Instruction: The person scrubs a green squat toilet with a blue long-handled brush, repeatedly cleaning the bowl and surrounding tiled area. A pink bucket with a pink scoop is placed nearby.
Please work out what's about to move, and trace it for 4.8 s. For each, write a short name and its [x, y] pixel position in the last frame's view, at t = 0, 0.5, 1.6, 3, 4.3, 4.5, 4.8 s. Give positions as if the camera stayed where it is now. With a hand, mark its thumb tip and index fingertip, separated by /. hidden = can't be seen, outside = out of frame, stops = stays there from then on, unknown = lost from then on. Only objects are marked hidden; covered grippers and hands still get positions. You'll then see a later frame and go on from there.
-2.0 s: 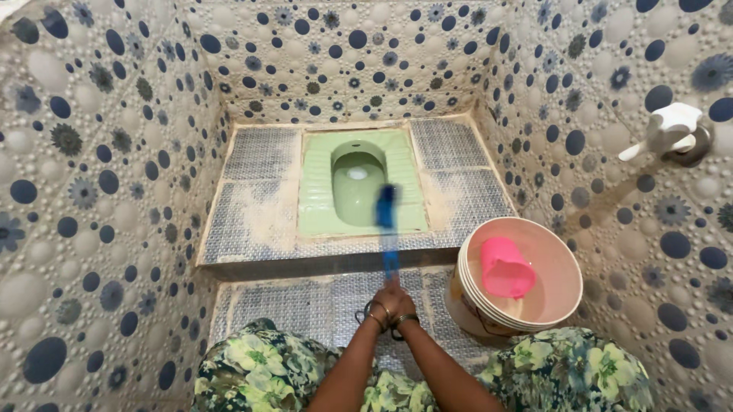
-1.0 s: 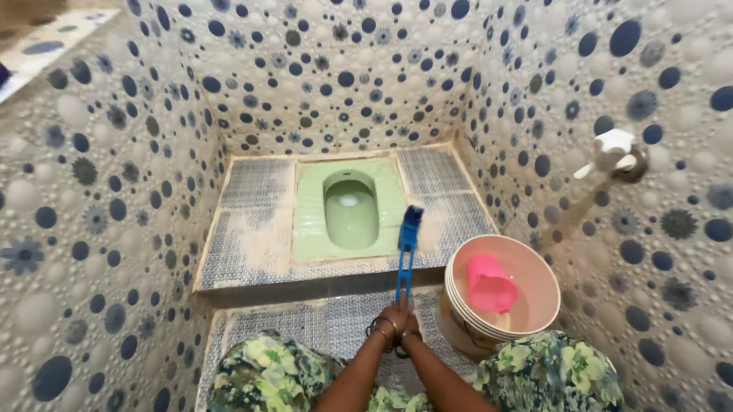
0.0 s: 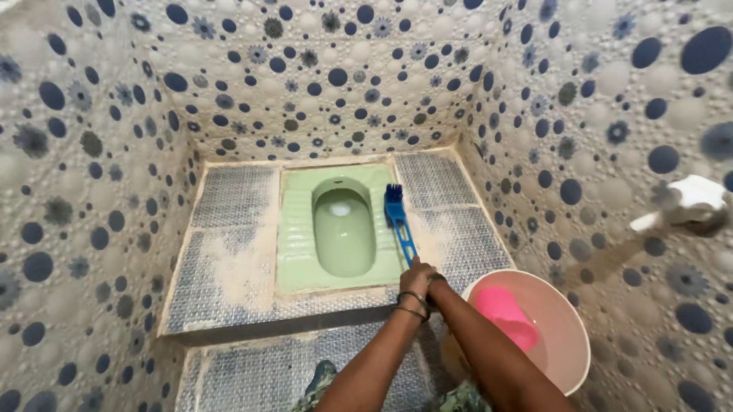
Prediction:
blue long-handled toilet brush: [402, 230] [409, 240] [388, 217] [315, 254] [320, 276] [326, 249] [322, 222]
left hand: [430, 267]/[427, 264] [440, 276]/[426, 266] [412, 265]/[403, 267] [362, 279]/[355, 276] [377, 313]/[357, 305] [360, 285]/[350, 274] [347, 257]/[340, 248]

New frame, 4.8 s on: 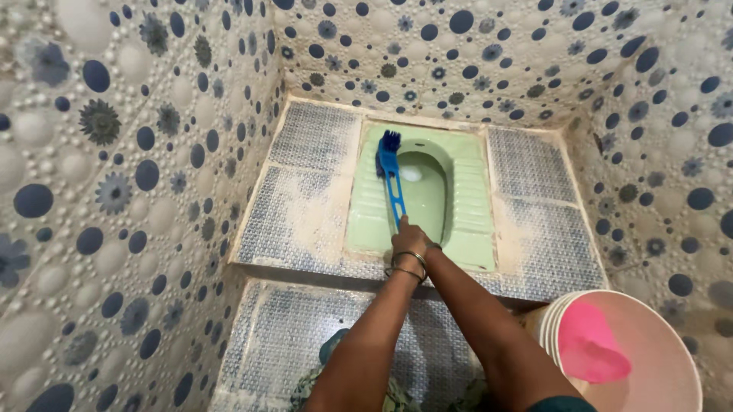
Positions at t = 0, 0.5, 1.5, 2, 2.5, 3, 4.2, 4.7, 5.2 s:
blue long-handled toilet brush: [393, 183] [403, 226] [411, 198] [388, 192] [436, 244] [441, 251] [443, 248] [446, 244] [435, 250]
left hand: [415, 228]/[408, 215] [448, 277]/[420, 263] [458, 225]/[436, 227] [474, 237]/[450, 249] [510, 283]/[481, 295] [491, 296]/[486, 303] [485, 281]/[485, 283] [487, 281]/[482, 283] [476, 288]/[473, 292]
right hand: [393, 238]/[392, 241] [417, 284]/[417, 286] [419, 231]/[422, 232] [400, 227]/[400, 223] [468, 293]/[463, 277] [462, 280]/[463, 271] [457, 298]/[458, 284] [456, 299]/[456, 285] [446, 307]/[443, 292]

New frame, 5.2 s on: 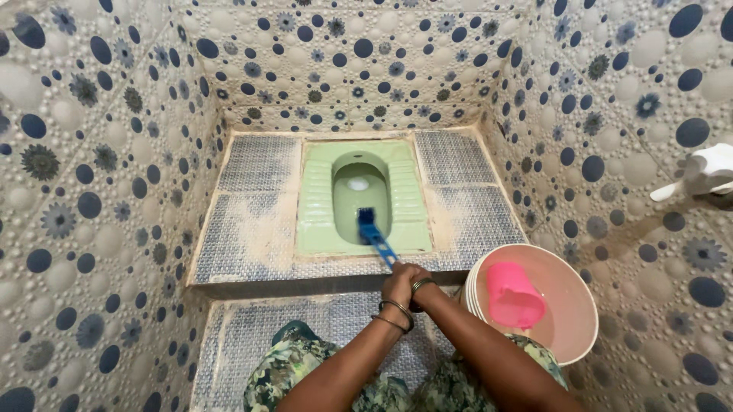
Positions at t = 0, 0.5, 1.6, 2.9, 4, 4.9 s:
blue long-handled toilet brush: [380, 245] [371, 243] [381, 243] [364, 241] [392, 223] [369, 245]
left hand: [414, 268]/[415, 273] [416, 264]/[415, 269] [421, 259]/[420, 267] [414, 261]/[408, 266] [426, 251]/[427, 253] [408, 247]/[411, 253]
right hand: [403, 295]/[399, 283] [403, 298]/[395, 278] [404, 285]/[407, 273] [393, 286]/[394, 275] [415, 272]/[416, 261] [393, 275]/[393, 270]

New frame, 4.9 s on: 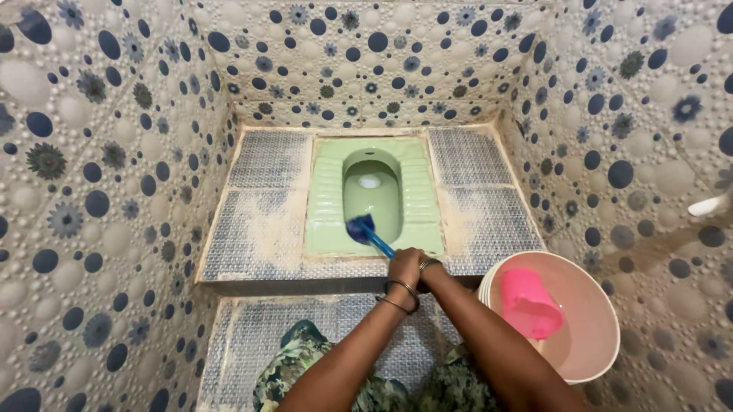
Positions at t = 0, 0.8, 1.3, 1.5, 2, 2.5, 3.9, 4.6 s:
blue long-handled toilet brush: [379, 243] [371, 242] [366, 235] [366, 218] [388, 146] [428, 201] [413, 207] [417, 202]
left hand: [420, 247]/[423, 253] [404, 255]/[405, 259] [399, 256]/[385, 255] [401, 234]/[366, 232] [408, 202]/[383, 203] [438, 224]/[415, 226] [448, 235]/[442, 251] [450, 235]/[462, 247]
right hand: [403, 273]/[403, 268] [384, 276]/[387, 277] [373, 281]/[377, 282] [375, 249]/[379, 249] [407, 138]/[408, 139] [447, 225]/[443, 228] [430, 223]/[447, 227] [444, 261]/[450, 257]

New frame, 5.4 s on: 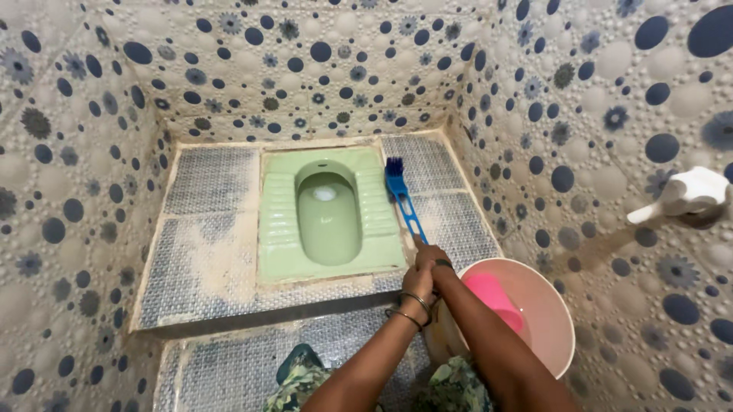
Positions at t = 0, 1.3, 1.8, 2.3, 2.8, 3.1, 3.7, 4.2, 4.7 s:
blue long-handled toilet brush: [407, 208] [405, 220] [402, 247] [411, 257] [390, 220] [389, 184] [315, 181] [296, 192] [286, 184]
left hand: [429, 259]/[430, 260] [434, 262]/[430, 271] [444, 277]/[440, 292] [450, 280]/[445, 293] [437, 262]/[436, 270] [403, 240]/[394, 247] [347, 236]/[333, 249] [343, 234]/[328, 244] [329, 229]/[317, 238]
right hand: [419, 262]/[413, 235] [419, 268]/[410, 246] [440, 312]/[432, 279] [442, 310]/[445, 307] [420, 271]/[421, 267] [405, 231]/[405, 226] [335, 217]/[328, 205] [340, 226]/[321, 207] [325, 226]/[313, 205]

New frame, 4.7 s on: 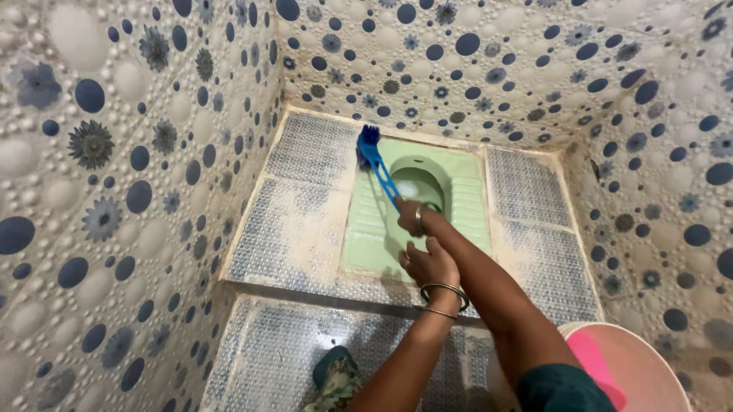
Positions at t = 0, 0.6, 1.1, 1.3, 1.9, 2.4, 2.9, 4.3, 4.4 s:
blue long-handled toilet brush: [381, 173] [381, 244] [448, 301] [534, 294] [530, 201] [391, 162] [378, 139] [501, 181] [505, 180]
left hand: [431, 238]/[409, 242] [449, 251]/[423, 247] [485, 283]/[465, 273] [504, 289]/[484, 277] [501, 253]/[483, 246] [402, 228]/[394, 221] [407, 223]/[395, 216] [451, 237]/[436, 235] [450, 237]/[436, 235]
right hand: [410, 227]/[401, 202] [446, 325]/[425, 289] [524, 394]/[495, 346] [567, 370]/[555, 329] [525, 245]/[520, 233] [406, 214]/[399, 199] [418, 168]/[406, 156] [528, 234]/[519, 209] [538, 234]/[526, 208]

